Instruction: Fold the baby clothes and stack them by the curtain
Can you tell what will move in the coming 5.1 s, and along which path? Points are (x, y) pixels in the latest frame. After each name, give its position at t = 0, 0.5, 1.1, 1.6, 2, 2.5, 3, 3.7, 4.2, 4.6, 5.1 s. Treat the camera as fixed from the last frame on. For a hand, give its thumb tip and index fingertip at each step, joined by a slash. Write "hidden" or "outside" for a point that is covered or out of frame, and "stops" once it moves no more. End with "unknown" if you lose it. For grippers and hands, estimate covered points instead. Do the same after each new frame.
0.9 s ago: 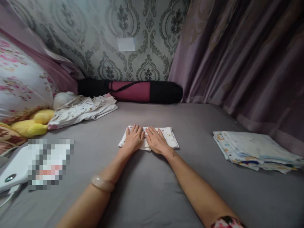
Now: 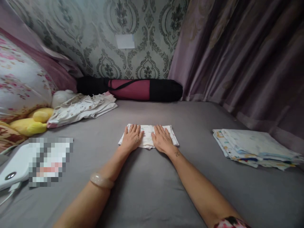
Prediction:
left hand: (143, 132)/(140, 126) (139, 132)/(136, 127) (135, 131)/(131, 125) (137, 131)/(134, 126) (142, 132)/(141, 126) (148, 135)/(148, 128) (134, 122)/(137, 119) (120, 120)/(125, 120) (116, 120)/(121, 120) (115, 120)/(120, 120) (119, 120)/(123, 120)
right hand: (153, 133)/(155, 126) (156, 133)/(160, 126) (162, 131)/(168, 126) (161, 132)/(165, 125) (156, 132)/(159, 125) (153, 133)/(153, 125) (151, 132)/(152, 126) (138, 131)/(143, 124) (132, 131)/(137, 124) (123, 133)/(128, 124) (130, 129)/(133, 121)

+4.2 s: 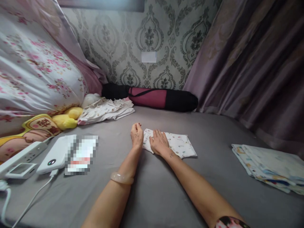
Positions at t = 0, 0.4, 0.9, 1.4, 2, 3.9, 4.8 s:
folded white patterned baby garment: (168, 144) (168, 144) (168, 144) (168, 144) (168, 144) (176, 145) (294, 164)
left hand: (137, 124)/(141, 124) (136, 124)/(140, 124) (140, 124)/(142, 124) (150, 127)/(151, 127) (159, 136)/(160, 133) unknown
right hand: (151, 137)/(154, 130) (142, 137)/(146, 130) (149, 134)/(151, 127) (158, 139)/(158, 132) (169, 141)/(169, 134) (196, 148)/(193, 145) outside

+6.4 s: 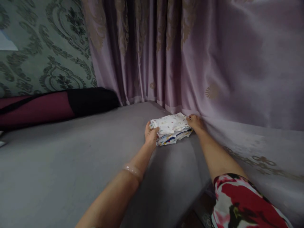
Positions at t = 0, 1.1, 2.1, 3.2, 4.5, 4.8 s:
left hand: (160, 128)/(151, 122) (161, 131)/(158, 128) (157, 134)/(156, 133) outside (24, 147)/(25, 152) (28, 145)/(31, 150)
right hand: (187, 118)/(188, 118) (172, 114)/(173, 116) (157, 122)/(163, 119) unknown

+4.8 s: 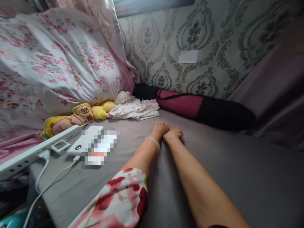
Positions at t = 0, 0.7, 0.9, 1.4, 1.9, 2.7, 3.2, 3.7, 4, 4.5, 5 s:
white baby wrap top with hippo print: (133, 107) (133, 107) (133, 107) (133, 107) (133, 107) (134, 107) (136, 107) (147, 112) (157, 120) (190, 137) (187, 135)
left hand: (168, 126)/(165, 128) (166, 126)/(163, 127) (166, 126)/(163, 127) (166, 126)/(163, 128) (155, 116)/(153, 120) (126, 110)/(125, 107) (134, 107)/(134, 106) (154, 111)/(152, 109) (175, 123)/(174, 111) (216, 135)/(221, 122) (186, 108)/(185, 102)

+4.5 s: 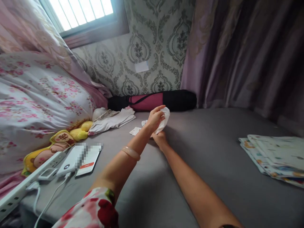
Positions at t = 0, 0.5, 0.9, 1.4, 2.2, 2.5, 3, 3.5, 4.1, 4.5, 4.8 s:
white baby wrap top with hippo print: (156, 123) (151, 122) (164, 137) (162, 139) (162, 139) (162, 139) (162, 138) (160, 133) (158, 131) (159, 126) (156, 129)
left hand: (164, 114)/(166, 106) (139, 105)/(139, 101) (148, 123)/(149, 122) (152, 125)/(150, 130) (148, 132)/(151, 128) (150, 131)/(150, 127) (150, 127)/(149, 128) (147, 120)/(148, 121) (141, 109)/(139, 110) stops
right hand: (151, 133)/(151, 133) (166, 123)/(164, 121) (174, 128)/(180, 132) (172, 130)/(171, 130) (174, 125)/(177, 129) (174, 125)/(177, 128) (176, 125)/(176, 127) (177, 117)/(177, 118) (187, 106)/(186, 107) (187, 106)/(185, 106) (184, 106)/(183, 107)

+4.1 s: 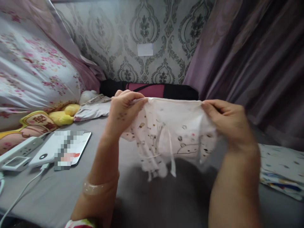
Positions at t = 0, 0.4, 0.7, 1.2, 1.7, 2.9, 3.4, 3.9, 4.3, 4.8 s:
white baby wrap top with hippo print: (170, 131) (174, 126) (171, 129) (172, 130) (170, 126) (173, 131) (167, 133) (164, 145) stops
left hand: (148, 100)/(146, 101) (150, 99)/(147, 100) (150, 101)/(147, 101) (154, 101)/(152, 101) (151, 103)/(151, 104) (147, 102)/(145, 103) (148, 106)/(147, 108) (150, 129)/(150, 130) stops
right hand: (204, 105)/(200, 105) (207, 105)/(203, 104) (205, 105)/(201, 105) (203, 106)/(200, 105) (196, 103)/(194, 105) (201, 107)/(198, 108) (191, 105)/(189, 108) (175, 129)/(174, 130) stops

